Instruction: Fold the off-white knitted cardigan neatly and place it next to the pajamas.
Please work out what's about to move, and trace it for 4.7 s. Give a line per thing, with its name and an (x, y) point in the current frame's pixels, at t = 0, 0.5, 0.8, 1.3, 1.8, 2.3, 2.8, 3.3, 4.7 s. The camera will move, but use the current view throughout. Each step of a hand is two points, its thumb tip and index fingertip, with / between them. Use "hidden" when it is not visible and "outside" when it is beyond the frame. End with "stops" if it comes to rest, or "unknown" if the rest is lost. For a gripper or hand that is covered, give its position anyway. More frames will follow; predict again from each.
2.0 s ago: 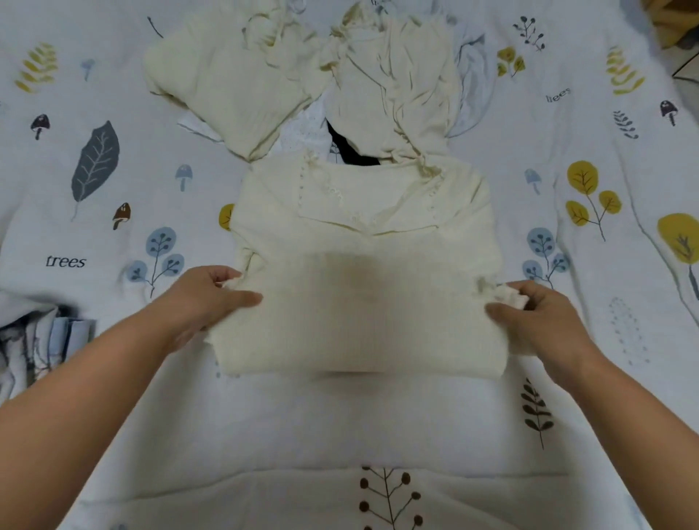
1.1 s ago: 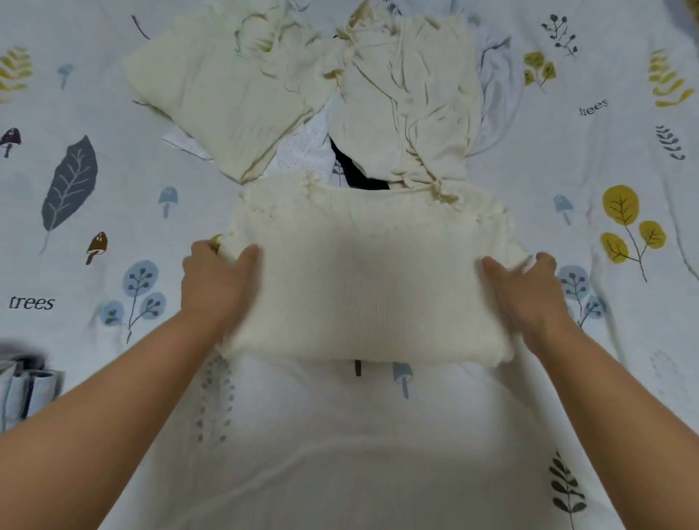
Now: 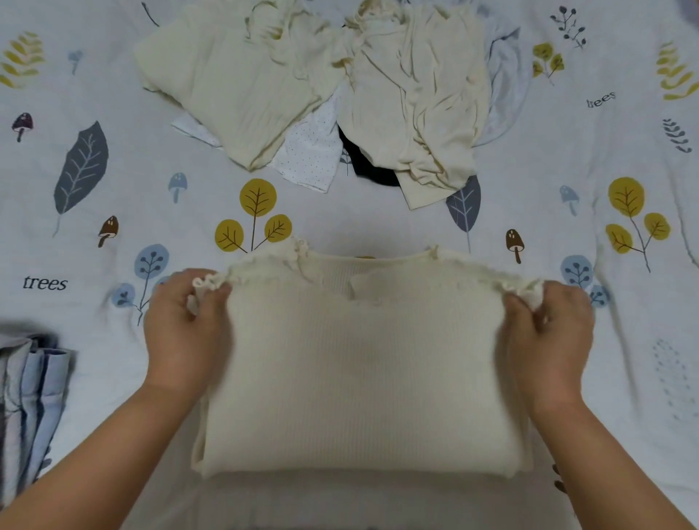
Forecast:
off-white ribbed knitted cardigan: (363, 366) (358, 364) (355, 364) (357, 363) (362, 362) (365, 363) (367, 362) (252, 359) (277, 394)
left hand: (221, 280)/(224, 289) (303, 252)/(276, 269) (331, 251)/(328, 255) (311, 271)/(308, 272) (323, 331)/(320, 301) (240, 332)/(215, 298) (318, 377)/(310, 347) (202, 302)/(250, 316) (225, 449)/(185, 342)
right hand: (509, 292)/(519, 302) (431, 304)/(441, 265) (420, 320)/(430, 288) (412, 299)/(420, 266) (445, 322)/(458, 284) (487, 383)/(521, 365) (486, 380)/(511, 389) (239, 353)/(251, 320) (271, 458)/(302, 363)

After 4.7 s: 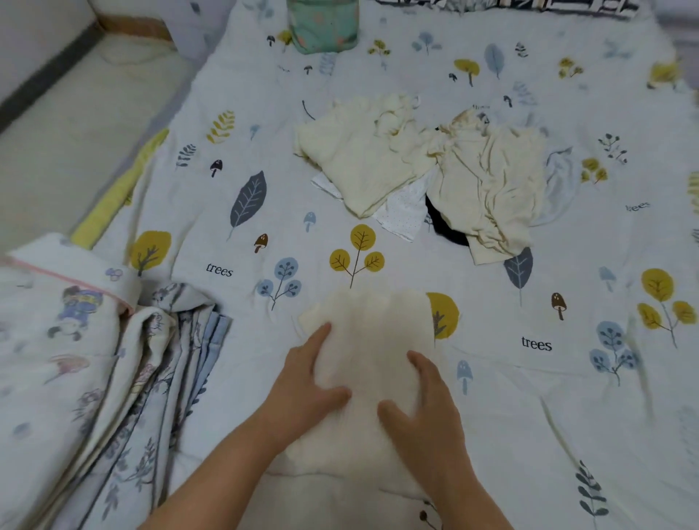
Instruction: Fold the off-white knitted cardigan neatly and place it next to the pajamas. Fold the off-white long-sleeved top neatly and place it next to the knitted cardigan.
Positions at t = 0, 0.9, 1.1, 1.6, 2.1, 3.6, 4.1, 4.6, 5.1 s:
off-white ribbed knitted cardigan: (366, 377) outside outside (34, 376) (52, 355) (52, 355) hidden hidden hidden
off-white long-sleeved buttoned top: (487, 186) (487, 186) (487, 186) (487, 186) (487, 186) (487, 186) (487, 186) (487, 190) (535, 161)
left hand: (350, 389)/(331, 317) outside outside outside outside (445, 297)/(443, 275) (458, 228)/(458, 218) (469, 258)/(480, 226) (509, 201)/(517, 206)
right hand: (381, 401)/(405, 346) outside outside outside outside (574, 325)/(555, 299) (534, 250)/(528, 222) (505, 236)/(504, 239) (675, 125)/outside

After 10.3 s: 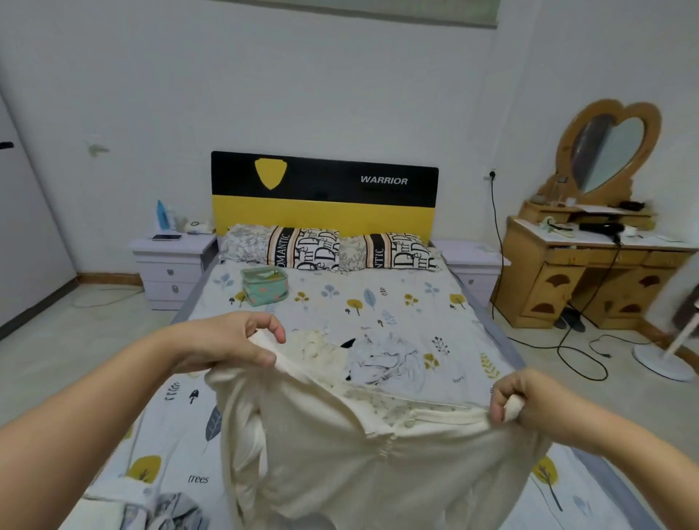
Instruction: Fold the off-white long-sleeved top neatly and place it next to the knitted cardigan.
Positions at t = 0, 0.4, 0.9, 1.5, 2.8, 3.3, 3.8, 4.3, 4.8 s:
off-white long-sleeved buttoned top: (377, 475) (375, 482) (375, 461) (383, 509) (354, 500) (348, 523) (351, 510) (347, 507) (355, 487)
left hand: (279, 369)/(284, 349) (262, 326)/(261, 323) (271, 310)/(272, 301) (266, 364)/(242, 368) (299, 407)/(295, 413) (280, 452)/(275, 446) (297, 466)/(287, 445) (263, 489)/(253, 492) (318, 452)/(320, 453)
right hand: (523, 413)/(502, 429) (524, 409)/(494, 418) (527, 384)/(514, 391) (513, 465)/(506, 442) (409, 411)/(409, 418) (405, 450)/(408, 449) (374, 462)/(380, 438) (353, 507)/(356, 486) (301, 498)/(300, 483)

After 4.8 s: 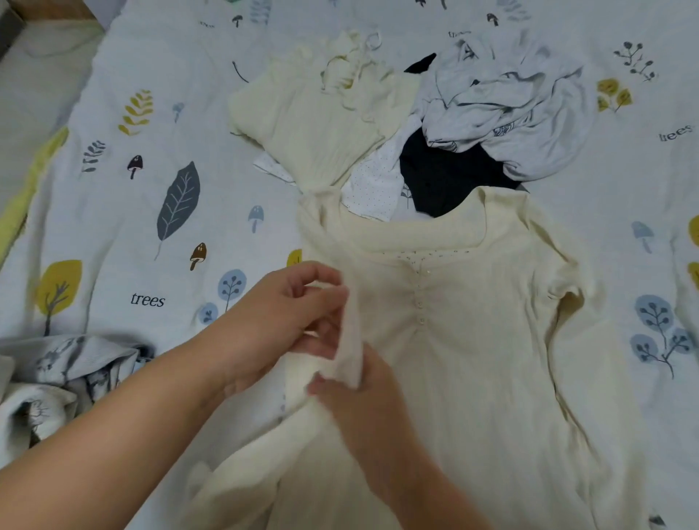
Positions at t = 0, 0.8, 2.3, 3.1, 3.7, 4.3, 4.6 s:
off-white long-sleeved buttoned top: (437, 372) (442, 370) (428, 378) (425, 375) (416, 379) (442, 397) (421, 380)
left hand: (345, 294)/(350, 295) (324, 273)/(314, 283) (309, 296)/(304, 302) (379, 292)/(375, 257) (473, 375)/(466, 345) (579, 351)/(568, 407) (382, 345)/(384, 349)
right hand: (308, 383)/(308, 349) (359, 392)/(349, 376) (534, 483)/(521, 463) (511, 417)/(536, 384) (660, 426)/(667, 442) (577, 402)/(592, 392) (414, 434)/(426, 372)

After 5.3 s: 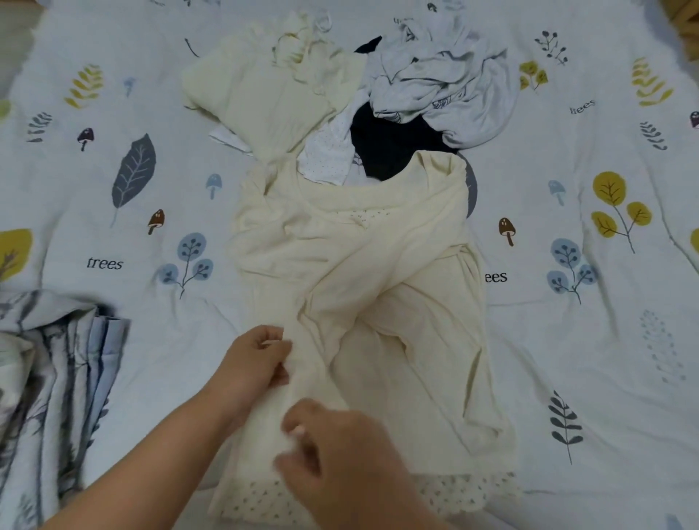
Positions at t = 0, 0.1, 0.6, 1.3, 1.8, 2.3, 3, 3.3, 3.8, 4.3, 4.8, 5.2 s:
off-white long-sleeved buttoned top: (363, 333) (365, 337) (371, 335) (368, 334) (368, 334) (366, 312) (371, 260) (368, 245) (376, 271) (374, 346) (371, 337) (371, 337)
left hand: (290, 343)/(288, 349) (273, 350)/(271, 351) (260, 371)/(274, 341) (300, 388)/(311, 357) outside/(285, 425) (263, 414)/(281, 395) (273, 221)/(280, 217) (266, 200)/(231, 193) (265, 244)/(260, 258) (269, 274)/(249, 296) (279, 270)/(254, 247) (307, 336)/(290, 315)
right hand: (277, 432)/(279, 416) (259, 454)/(264, 429) (441, 255)/(438, 233) (467, 344)/(445, 312) (528, 513)/(464, 418) (478, 388)/(469, 374) (455, 227)/(462, 234) (459, 195)/(501, 180) (466, 251)/(471, 255) (462, 272)/(479, 272) (461, 251)/(491, 221) (450, 341)/(462, 315)

